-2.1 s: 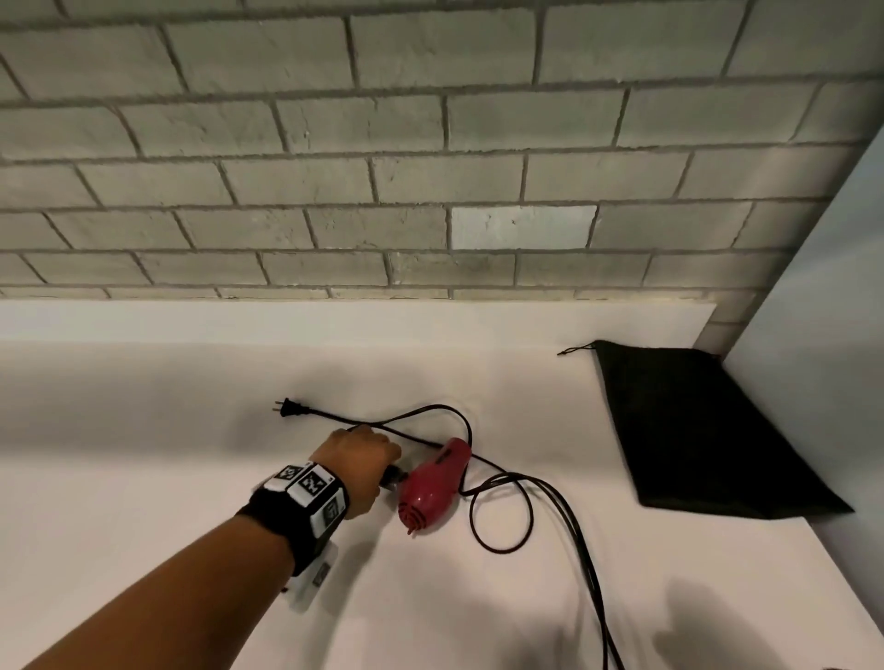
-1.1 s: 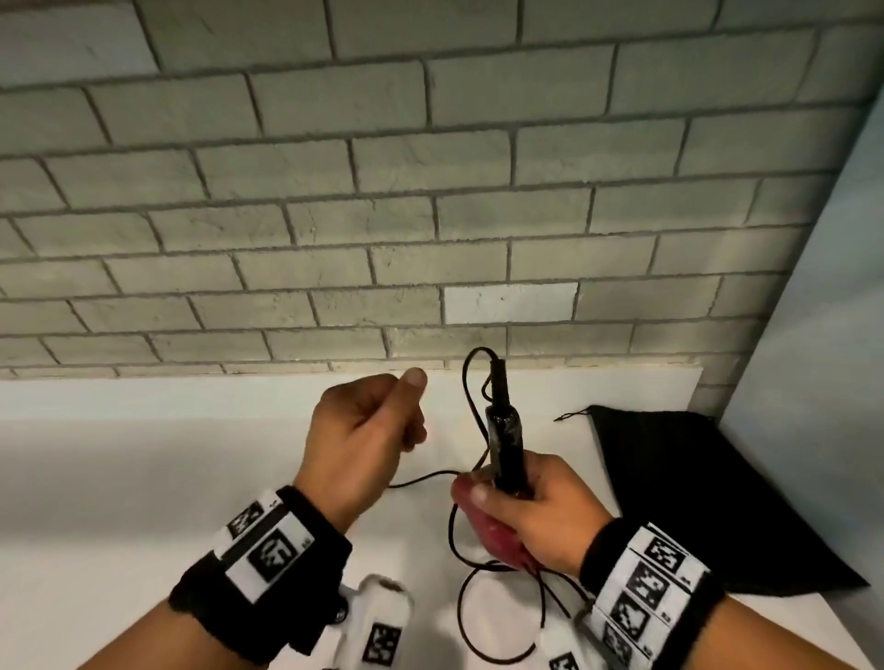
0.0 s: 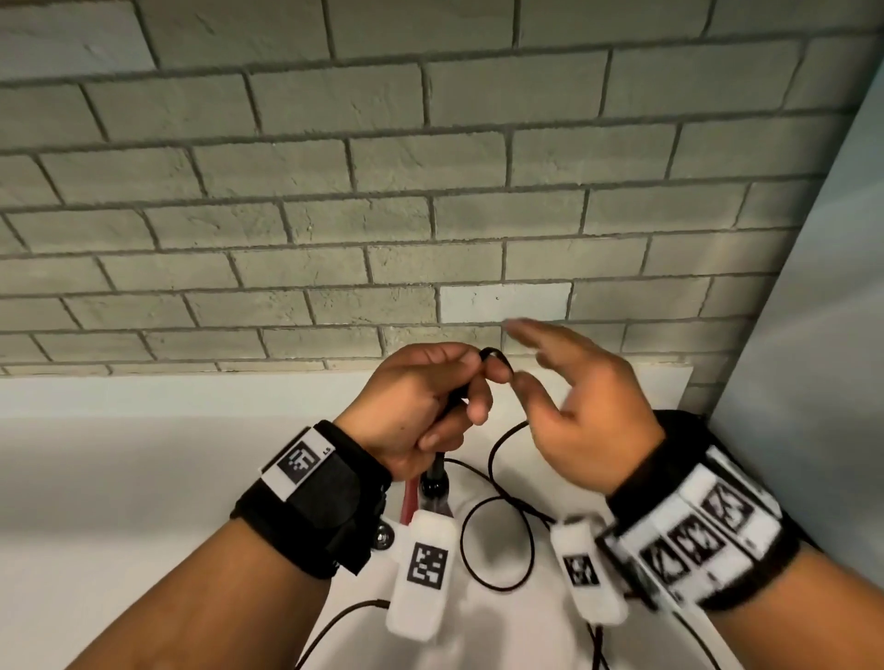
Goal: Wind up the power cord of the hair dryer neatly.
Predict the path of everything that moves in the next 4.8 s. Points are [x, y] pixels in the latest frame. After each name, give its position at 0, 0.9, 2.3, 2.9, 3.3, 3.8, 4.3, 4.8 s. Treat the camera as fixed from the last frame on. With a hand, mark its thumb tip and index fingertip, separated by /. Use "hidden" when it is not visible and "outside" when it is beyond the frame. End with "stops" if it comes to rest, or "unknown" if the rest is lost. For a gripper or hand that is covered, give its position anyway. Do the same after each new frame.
red hair dryer with black cord: [423, 495] [420, 524] [451, 551] [449, 561] [464, 601] [455, 558] [417, 554] [290, 511]
left hand: [474, 357]/[499, 381] [485, 395]/[500, 415] [481, 386]/[514, 432] [449, 362]/[461, 425] [404, 327]/[479, 337] [413, 324]/[444, 329] [398, 354]/[425, 352] [339, 315]/[366, 332]
right hand: [518, 379]/[499, 342] [456, 432]/[474, 438] [485, 389]/[527, 398] [478, 347]/[465, 419] [491, 397]/[494, 425] [449, 504]/[450, 518] [521, 410]/[559, 428] [576, 476]/[571, 491]

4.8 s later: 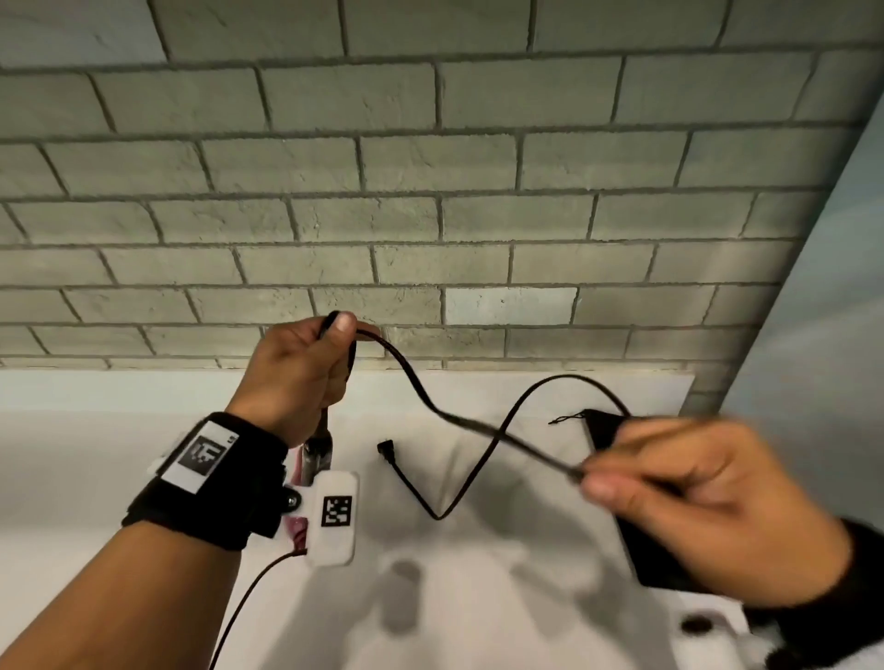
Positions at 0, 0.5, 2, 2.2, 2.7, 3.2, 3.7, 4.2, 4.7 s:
red hair dryer with black cord: [301, 514] [418, 496] [408, 526] [392, 539] [499, 608] [533, 611] [498, 550] [455, 470] [472, 547]
left hand: [351, 316]/[377, 333] [445, 348]/[456, 342] [441, 354]/[472, 373] [449, 367]/[449, 483] [495, 352]/[528, 423] [507, 331]/[570, 380] [459, 302]/[516, 311] [484, 329]/[491, 311] [482, 362]/[514, 428]
right hand: [593, 484]/[586, 499] [414, 372]/[409, 361] [433, 469]/[449, 470] [449, 392]/[469, 381] [478, 319]/[520, 416] [503, 299]/[542, 358] [502, 400]/[483, 402] [488, 420]/[500, 441] [489, 391]/[514, 411]

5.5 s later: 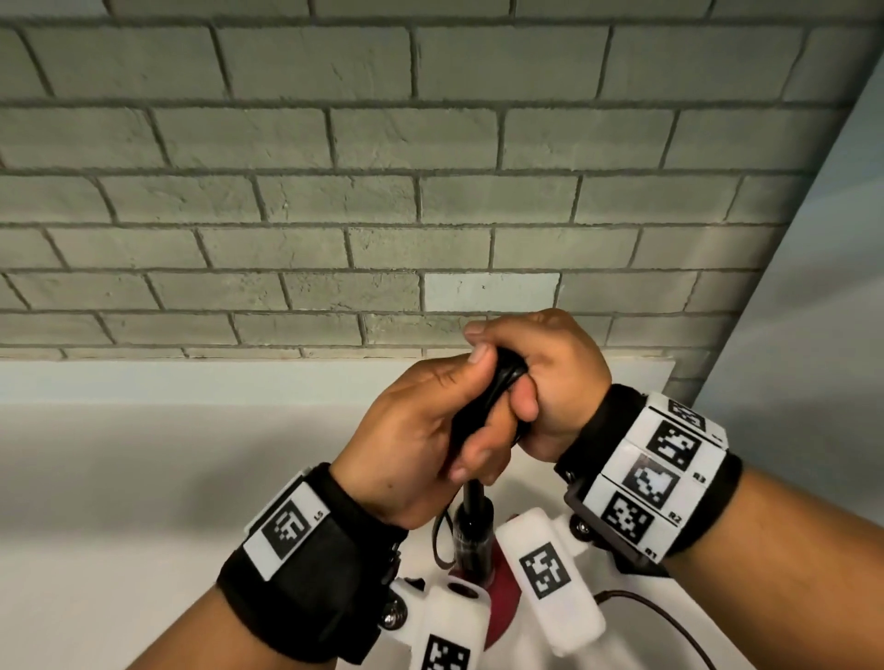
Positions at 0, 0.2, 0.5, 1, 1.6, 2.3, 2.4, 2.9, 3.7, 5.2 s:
red hair dryer with black cord: [497, 587] [491, 575] [462, 543] [387, 498] [447, 585] [442, 544] [440, 552] [442, 526] [480, 557] [385, 496]
left hand: [489, 347]/[532, 414] [487, 338]/[546, 394] [387, 262]/[479, 273] [448, 328]/[481, 413] [444, 343]/[500, 394] [420, 323]/[481, 375] [384, 299]/[452, 348] [467, 339]/[511, 391] [495, 356]/[543, 405] [461, 377]/[459, 414]
right hand: [466, 331]/[516, 385] [463, 317]/[492, 380] [470, 372]/[453, 400] [464, 357]/[494, 399] [459, 285]/[528, 361] [519, 334]/[554, 411] [509, 394]/[507, 418] [529, 320]/[480, 337] [487, 332]/[488, 402] [515, 401]/[530, 425]

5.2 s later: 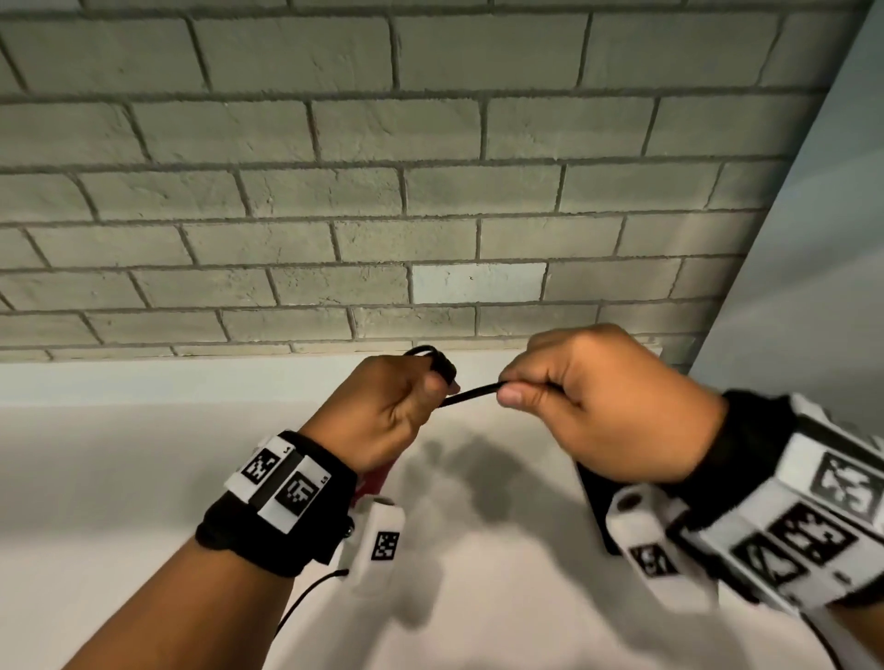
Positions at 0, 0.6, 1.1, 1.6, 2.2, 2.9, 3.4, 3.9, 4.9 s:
red hair dryer with black cord: [372, 482] [443, 575] [508, 606] [477, 525] [432, 484] [482, 502] [437, 491] [415, 473] [459, 487]
left hand: [443, 363]/[445, 402] [448, 317]/[438, 391] [465, 278]/[496, 329] [467, 294]/[490, 340] [458, 291]/[460, 318] [471, 304]/[472, 341] [475, 308]/[484, 335] [433, 289]/[433, 325] [458, 303]/[472, 325]
right hand: [498, 386]/[514, 409] [471, 382]/[446, 370] [508, 262]/[480, 340] [503, 268]/[477, 346] [490, 289]/[480, 341] [518, 317]/[494, 330] [469, 397]/[473, 389] [543, 321]/[557, 367] [495, 353]/[471, 343]

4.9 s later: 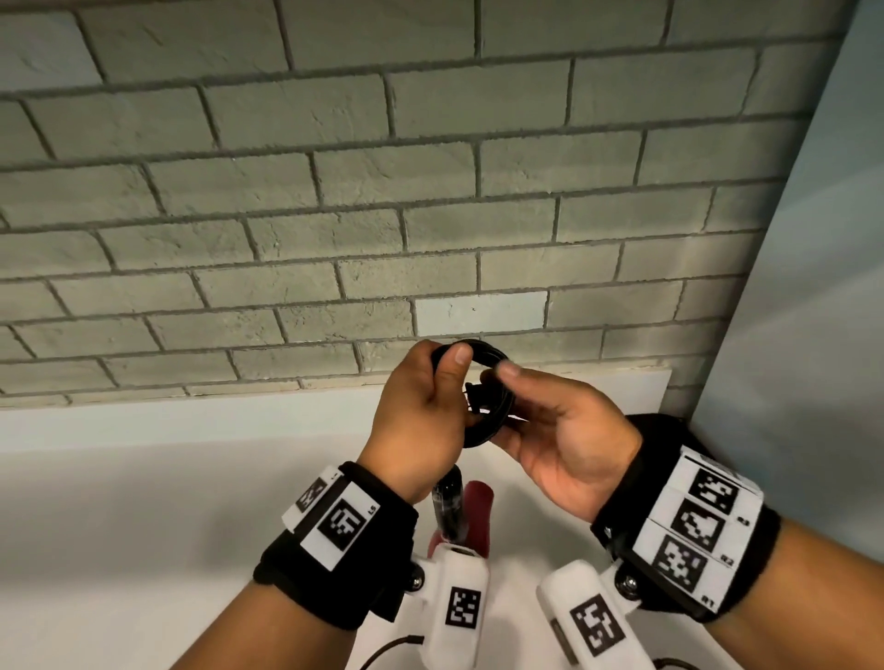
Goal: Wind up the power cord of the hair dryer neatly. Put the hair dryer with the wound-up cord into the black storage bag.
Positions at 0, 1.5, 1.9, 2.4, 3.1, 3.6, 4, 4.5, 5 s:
red hair dryer with black cord: [467, 526] [515, 549] [516, 566] [503, 601] [546, 540] [562, 568] [557, 562] stops
black drawstring storage bag: [663, 435] [663, 435] [663, 435] [663, 435] [663, 435] [663, 435] [667, 494] [639, 550] [541, 451]
left hand: [457, 341]/[472, 362] [500, 360]/[499, 389] [495, 417]/[462, 386] [450, 438]/[426, 427] [460, 574]/[442, 535] [440, 548]/[445, 522] [369, 467]/[383, 457] [554, 482]/[555, 458] [423, 424]/[422, 414]
right hand: [495, 390]/[472, 380] [496, 442]/[500, 423] [507, 504]/[495, 434] [490, 566]/[482, 543] [563, 609]/[520, 589] [545, 523]/[537, 511] [627, 578]/[636, 558] [564, 485]/[568, 483] [630, 398]/[645, 400]

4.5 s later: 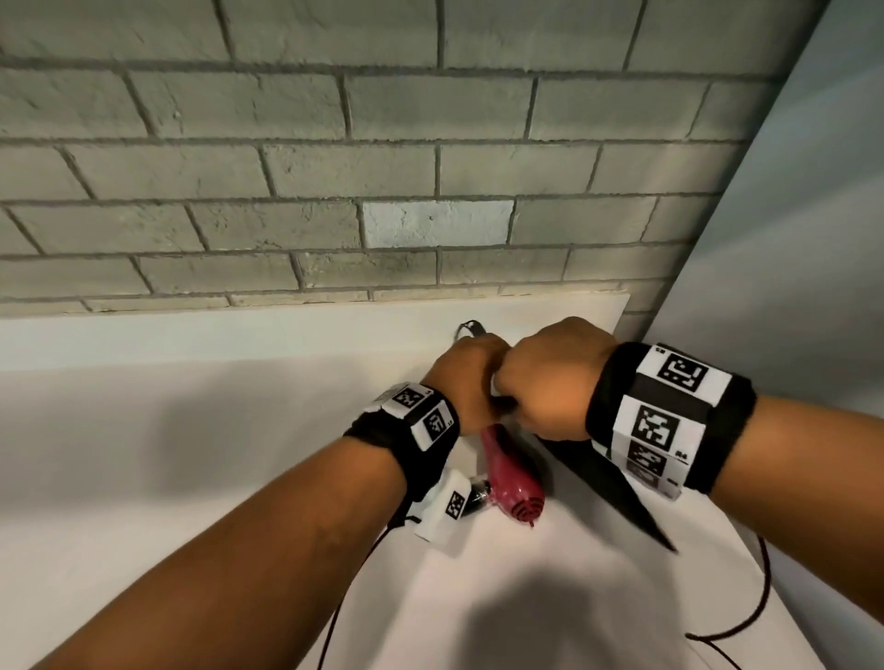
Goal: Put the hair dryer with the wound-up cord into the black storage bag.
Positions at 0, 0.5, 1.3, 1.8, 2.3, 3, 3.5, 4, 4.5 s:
red hair dryer with black cord: [510, 482] [510, 482] [510, 482] [510, 482] [510, 482] [505, 465] [509, 419] [542, 384] [429, 487]
black drawstring storage bag: [601, 474] [500, 370] [397, 359] [339, 349] [319, 300] [380, 369] [390, 425] [390, 411] [416, 392]
left hand: [508, 403]/[510, 379] [369, 344]/[369, 333] [400, 318]/[395, 299] [387, 330]/[352, 303] [286, 268]/[306, 215] [355, 386]/[391, 345] [385, 426]/[426, 364] [383, 450]/[423, 381] [404, 481]/[457, 401]
right hand: [519, 406]/[522, 405] [595, 316]/[610, 319] [385, 283]/[433, 277] [385, 320]/[401, 332] [418, 338]/[430, 348] [386, 508]/[402, 495] [495, 523]/[527, 460] [552, 484]/[545, 465] [539, 587]/[481, 559]

